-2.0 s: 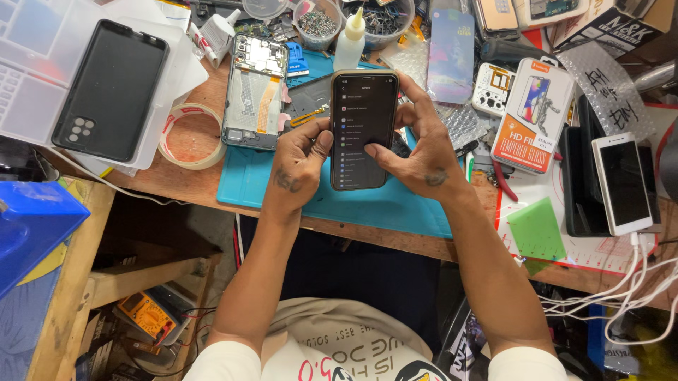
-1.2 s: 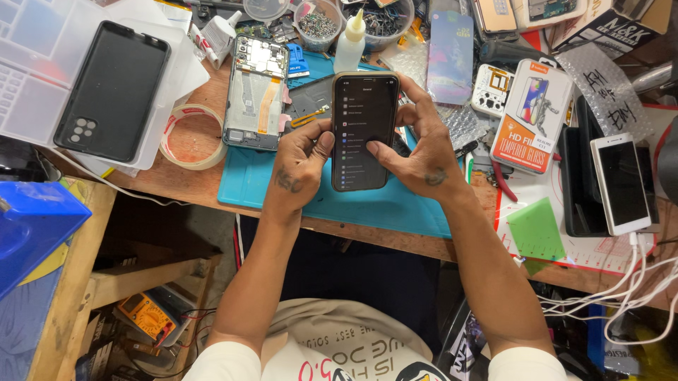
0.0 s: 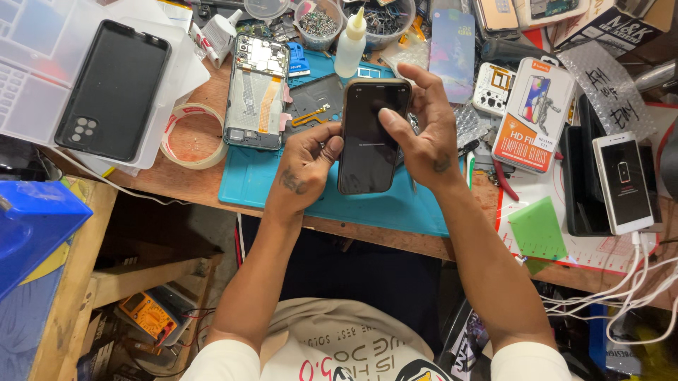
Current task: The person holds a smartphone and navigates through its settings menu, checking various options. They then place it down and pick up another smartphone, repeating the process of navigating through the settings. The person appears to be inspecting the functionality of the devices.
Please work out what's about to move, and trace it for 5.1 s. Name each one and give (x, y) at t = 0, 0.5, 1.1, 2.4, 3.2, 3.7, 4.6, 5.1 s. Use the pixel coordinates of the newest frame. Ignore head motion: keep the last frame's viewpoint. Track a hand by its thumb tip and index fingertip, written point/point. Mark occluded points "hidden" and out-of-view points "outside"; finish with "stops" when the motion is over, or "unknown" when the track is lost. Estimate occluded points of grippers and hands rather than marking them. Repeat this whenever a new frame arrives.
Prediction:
black smartphone in beige case: (372, 137) (375, 147) (392, 155) (420, 133) (421, 142) stops
left hand: (344, 137)/(358, 128) (347, 150)/(361, 136) (362, 156)/(373, 143) (396, 136)/(405, 126) (397, 145)/(404, 134) stops
right hand: (383, 114)/(399, 67) (389, 102)/(389, 81) (406, 128)/(406, 88) (430, 152)/(436, 99) (435, 138)/(437, 114) (434, 148)/(436, 113) (437, 138)/(436, 115) (510, 120)/(618, 75)

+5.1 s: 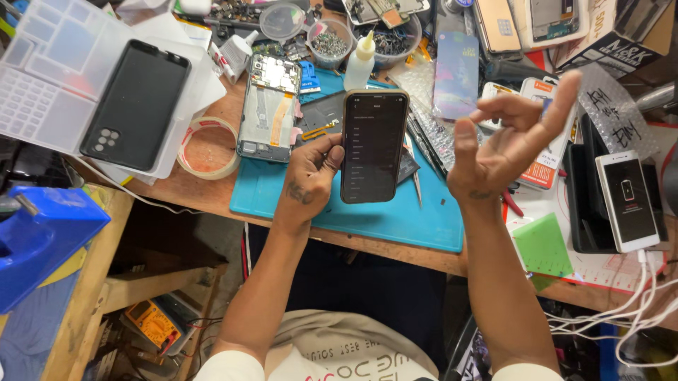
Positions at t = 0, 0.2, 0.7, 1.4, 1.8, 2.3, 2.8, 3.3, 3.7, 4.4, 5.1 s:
right hand: (454, 122)/(561, 79) (474, 132)/(595, 95) (480, 153)/(589, 100) (471, 157)/(581, 99) (468, 155)/(578, 97) (463, 153)/(571, 93) (449, 167)/(546, 90) (447, 164)/(524, 86) (417, 178)/(519, 105) (444, 112)/(422, 93) (403, 124)/(386, 107)

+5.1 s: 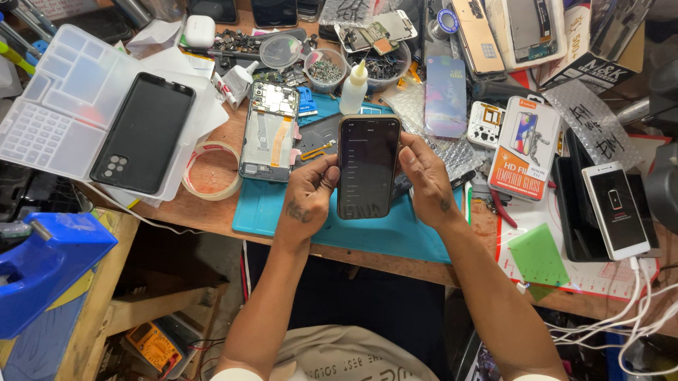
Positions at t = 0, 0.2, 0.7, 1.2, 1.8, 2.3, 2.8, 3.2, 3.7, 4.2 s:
right hand: (405, 151)/(386, 135) (398, 156)/(385, 136) (396, 163)/(386, 137) (372, 185)/(382, 138) (372, 173)/(382, 147) (375, 167)/(383, 148) (376, 163)/(381, 144) (379, 161)/(384, 145) (389, 161)/(384, 142) (388, 163)/(383, 144)

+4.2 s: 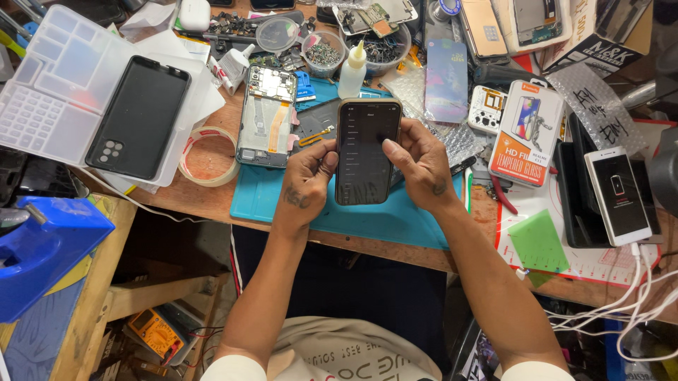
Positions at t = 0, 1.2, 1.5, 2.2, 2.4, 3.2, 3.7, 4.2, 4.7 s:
black smartphone in beige case: (367, 152) (366, 147) (364, 145) (380, 136) (387, 132) (384, 130) (386, 132) (381, 132) (378, 131)
left hand: (339, 151)/(353, 140) (339, 146)/(352, 136) (337, 143)/(349, 131) (352, 136)/(362, 121) (355, 117)/(371, 124) (355, 115)/(370, 118) (357, 119)/(372, 125) (352, 117)/(367, 124) (350, 115)/(365, 121)
right hand: (389, 145)/(384, 126) (376, 147)/(379, 120) (368, 161)/(375, 115) (381, 147)/(392, 100) (390, 142)/(402, 98) (387, 136)/(395, 101) (386, 134)/(394, 105) (382, 135)/(391, 105) (380, 139)/(390, 102)

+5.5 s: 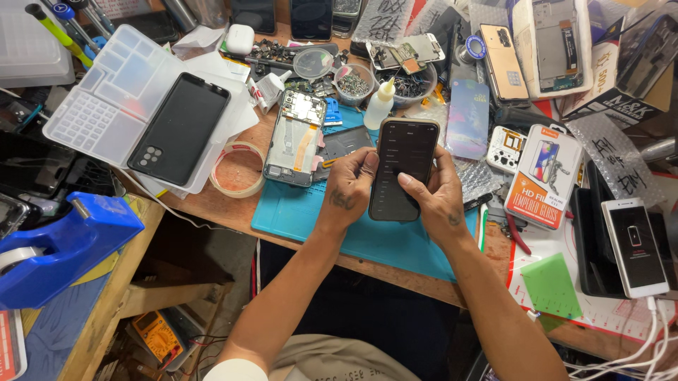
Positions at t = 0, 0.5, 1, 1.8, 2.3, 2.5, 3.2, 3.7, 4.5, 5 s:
left hand: (377, 152)/(390, 158) (375, 153)/(388, 160) (367, 149)/(382, 159) (368, 150)/(383, 158) (374, 154)/(388, 159) (374, 154)/(388, 159) (360, 149)/(376, 149) (373, 156)/(387, 159) stops
right hand: (401, 178)/(415, 144) (401, 179)/(413, 146) (399, 180)/(411, 142) (412, 173)/(413, 145) (411, 171)/(432, 129) (426, 171)/(418, 154) (421, 172)/(432, 136) (404, 179)/(429, 139) (428, 164)/(425, 144) (427, 166)/(423, 144)

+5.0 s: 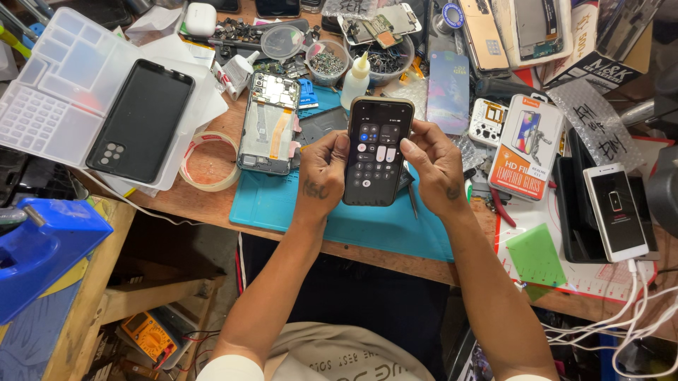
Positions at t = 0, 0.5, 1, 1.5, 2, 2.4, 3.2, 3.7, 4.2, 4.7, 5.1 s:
black smartphone in beige case: (378, 151) (378, 150) (377, 150) (376, 151) (374, 153) (373, 153) (365, 149) (363, 148) (366, 149) (367, 152) (378, 160)
left hand: (347, 133)/(366, 139) (347, 133)/(364, 137) (347, 133)/(364, 138) (347, 133)/(364, 137) (345, 134)/(360, 149) (342, 133)/(358, 149) (332, 131)/(351, 148) (330, 131)/(348, 150) (334, 131)/(353, 147) (336, 134)/(356, 141) (354, 142)/(366, 146)
right hand: (407, 144)/(402, 121) (406, 144)/(402, 119) (403, 143)/(400, 118) (403, 145)/(398, 120) (430, 136)/(415, 125) (406, 146)/(401, 118) (375, 189)/(387, 121) (366, 197)/(388, 116) (379, 172)/(388, 121) (380, 175)/(403, 110) (366, 172)/(378, 117)

